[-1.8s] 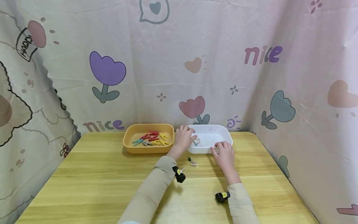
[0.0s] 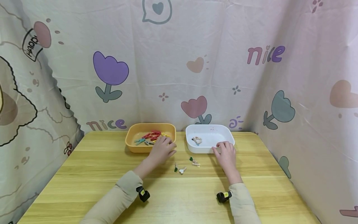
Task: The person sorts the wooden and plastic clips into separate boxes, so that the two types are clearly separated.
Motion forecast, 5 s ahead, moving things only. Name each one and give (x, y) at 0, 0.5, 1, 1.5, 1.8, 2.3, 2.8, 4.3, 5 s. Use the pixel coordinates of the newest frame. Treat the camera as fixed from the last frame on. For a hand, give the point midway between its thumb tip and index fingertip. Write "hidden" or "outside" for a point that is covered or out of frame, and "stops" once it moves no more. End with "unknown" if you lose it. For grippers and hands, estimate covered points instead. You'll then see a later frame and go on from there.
wooden clip with green heart: (176, 168) (176, 168) (176, 168) (176, 169) (177, 168) (179, 167) (182, 162) (196, 137) (203, 130)
left hand: (172, 151) (169, 160) (171, 165) (174, 166) (174, 166) (175, 165) (177, 160) (190, 138) (197, 133)

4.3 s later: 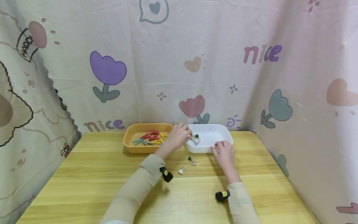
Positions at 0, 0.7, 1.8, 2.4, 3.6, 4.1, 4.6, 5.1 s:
wooden clip with green heart: (195, 136) (202, 130) (204, 141) stops
left hand: (188, 138) (195, 133) (197, 130) (193, 134) (179, 150) (178, 163) (178, 172) (178, 173)

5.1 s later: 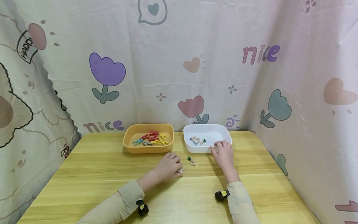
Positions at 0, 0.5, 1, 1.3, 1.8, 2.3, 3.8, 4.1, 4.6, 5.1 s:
wooden clip with white heart: (181, 170) (182, 168) (184, 160) (186, 154) (190, 142) (194, 137) (202, 127) (203, 130) (206, 134) (206, 134)
left hand: (178, 174) (179, 170) (182, 162) (183, 156) (186, 146) (191, 139) (199, 128) (199, 126) (199, 128) (195, 135)

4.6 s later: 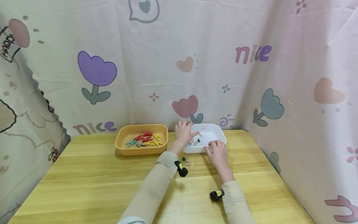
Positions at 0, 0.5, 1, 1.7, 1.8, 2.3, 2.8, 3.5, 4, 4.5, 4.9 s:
wooden clip with green heart: (186, 160) (186, 160) (186, 160) (186, 160) (186, 160) (185, 160) (185, 160) (189, 153) (193, 144) (195, 136) (197, 133)
left hand: (193, 128) (189, 136) (185, 147) (182, 157) (182, 158) (181, 161) (181, 162) (184, 154) (187, 145) (190, 137) (192, 134)

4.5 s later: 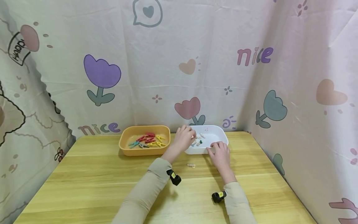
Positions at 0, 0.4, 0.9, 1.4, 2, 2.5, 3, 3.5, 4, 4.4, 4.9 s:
left hand: (192, 138) (194, 135) (195, 132) (195, 131) (192, 137) (189, 143) (187, 150) (186, 160) (185, 164) stops

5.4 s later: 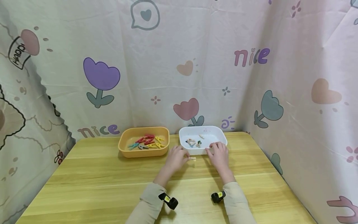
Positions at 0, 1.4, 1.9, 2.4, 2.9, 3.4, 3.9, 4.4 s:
pale wooden clip: (192, 158) (198, 137) (200, 132) (202, 131) (205, 144) stops
left hand: (186, 160) (192, 138) (195, 133) (197, 133) (197, 132) (193, 133) (188, 135) unknown

